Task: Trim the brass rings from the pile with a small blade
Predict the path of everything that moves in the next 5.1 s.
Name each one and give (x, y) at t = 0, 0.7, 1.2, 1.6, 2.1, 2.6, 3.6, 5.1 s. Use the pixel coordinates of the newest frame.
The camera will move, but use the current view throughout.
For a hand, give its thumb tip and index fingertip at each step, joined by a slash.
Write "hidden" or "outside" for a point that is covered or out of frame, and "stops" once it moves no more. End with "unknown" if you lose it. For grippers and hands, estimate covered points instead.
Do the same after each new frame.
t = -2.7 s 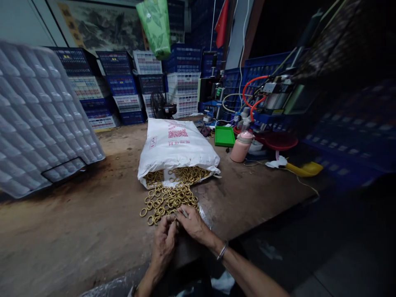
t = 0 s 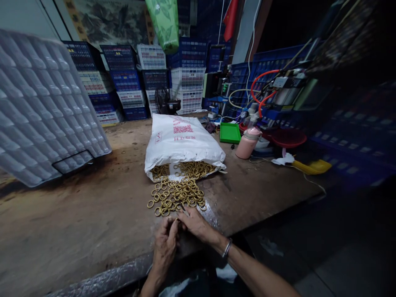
small blade with white handle: (185, 211) (184, 214) (183, 218) (179, 224) (178, 208) (180, 207) (180, 215) (170, 206)
left hand: (178, 221)/(178, 225) (174, 222)/(176, 224) (174, 224)/(175, 227) (174, 225)/(175, 230) (170, 227)/(174, 232) (166, 222)/(167, 226) (172, 224)/(174, 229) (171, 218)/(173, 223)
right hand: (178, 213)/(181, 221) (177, 215)/(179, 221) (182, 221)/(180, 224) (186, 229)/(178, 225) (184, 213)/(180, 206) (186, 211)/(180, 206) (174, 217)/(175, 220) (173, 214)/(171, 211)

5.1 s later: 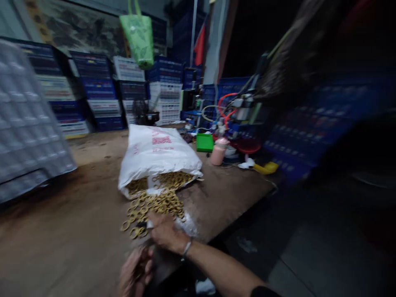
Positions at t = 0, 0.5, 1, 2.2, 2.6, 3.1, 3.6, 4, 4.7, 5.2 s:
small blade with white handle: (147, 224) (151, 221) (156, 219) (158, 225) (153, 242) (150, 228) (137, 226) (150, 222) (156, 225) (155, 235)
handful of brass rings: (140, 270) hidden hidden hidden hidden (137, 277) (129, 272) hidden hidden hidden
brass ring: hidden hidden hidden (148, 240) (144, 246) (141, 248) hidden hidden hidden hidden

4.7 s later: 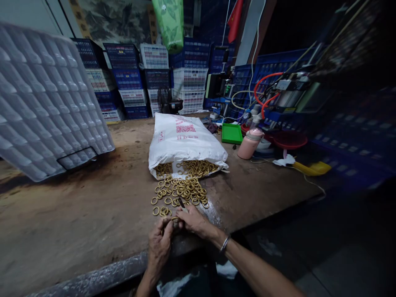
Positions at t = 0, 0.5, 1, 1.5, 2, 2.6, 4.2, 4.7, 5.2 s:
small blade with white handle: (183, 205) (182, 214) (182, 212) (179, 222) (181, 215) (167, 208) hidden hidden (205, 215)
brass ring: (174, 219) (173, 219) (173, 221) (173, 223) (173, 228) hidden hidden hidden hidden
left hand: (174, 223)/(175, 220) (175, 221)/(176, 231) (173, 223)/(174, 226) (172, 222)/(172, 225) (173, 228)/(172, 237) (153, 226)/(157, 226) unknown
right hand: (177, 215)/(178, 220) (176, 217)/(179, 223) (174, 215)/(176, 222) (183, 227)/(175, 225) (188, 222)/(182, 219) (171, 213)/(168, 209) (171, 217)/(169, 216) unknown

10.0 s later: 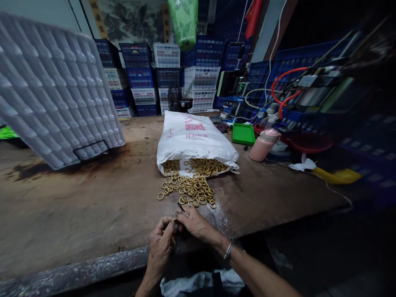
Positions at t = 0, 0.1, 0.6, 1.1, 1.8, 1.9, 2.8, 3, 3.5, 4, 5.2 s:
small blade with white handle: (183, 210) (184, 211) (186, 215) (178, 225) (176, 227) (177, 217) (166, 191) (174, 196) (186, 202) (197, 205) (187, 218)
handful of brass rings: (173, 242) (173, 244) (172, 249) (172, 248) (171, 252) (169, 256) (148, 241) hidden hidden hidden hidden
brass ring: (175, 219) (176, 221) (176, 224) (173, 228) (172, 232) (170, 230) hidden hidden hidden hidden hidden
brass ring: hidden hidden hidden hidden hidden hidden hidden hidden (177, 215) (187, 213) (184, 218)
left hand: (175, 221)/(176, 224) (175, 221)/(176, 226) (173, 224)/(174, 232) (171, 225)/(172, 231) (170, 228)/(171, 238) (169, 230)/(171, 239) (147, 222)/(153, 227) (154, 218)/(157, 225) (179, 220)/(179, 218) (191, 214)/(189, 219) (185, 215)/(183, 222)
right hand: (177, 214)/(180, 223) (177, 214)/(180, 222) (179, 214)/(182, 223) (186, 231)/(177, 228) (185, 228)/(178, 224) (186, 223)/(180, 218) (173, 195)/(167, 189) (173, 200)/(167, 198) (178, 211)/(175, 213) (188, 210)/(189, 214) (196, 221)/(188, 217)

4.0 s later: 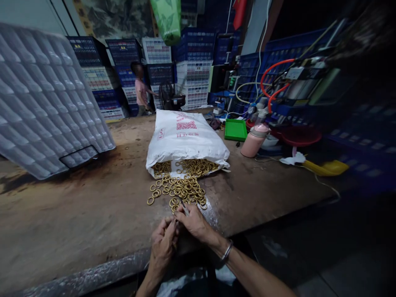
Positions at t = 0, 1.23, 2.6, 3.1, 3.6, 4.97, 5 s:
small blade with white handle: (185, 209) (176, 222) (155, 194) (151, 197) (168, 206) (176, 226) (175, 227)
brass ring: hidden hidden hidden hidden (164, 212) (167, 230) (167, 230)
right hand: (176, 214)/(177, 218) (185, 224)/(178, 221) (162, 199)/(158, 192) (159, 199)/(153, 191) (170, 211)/(165, 209) (181, 230)/(176, 231) (182, 232)/(175, 232)

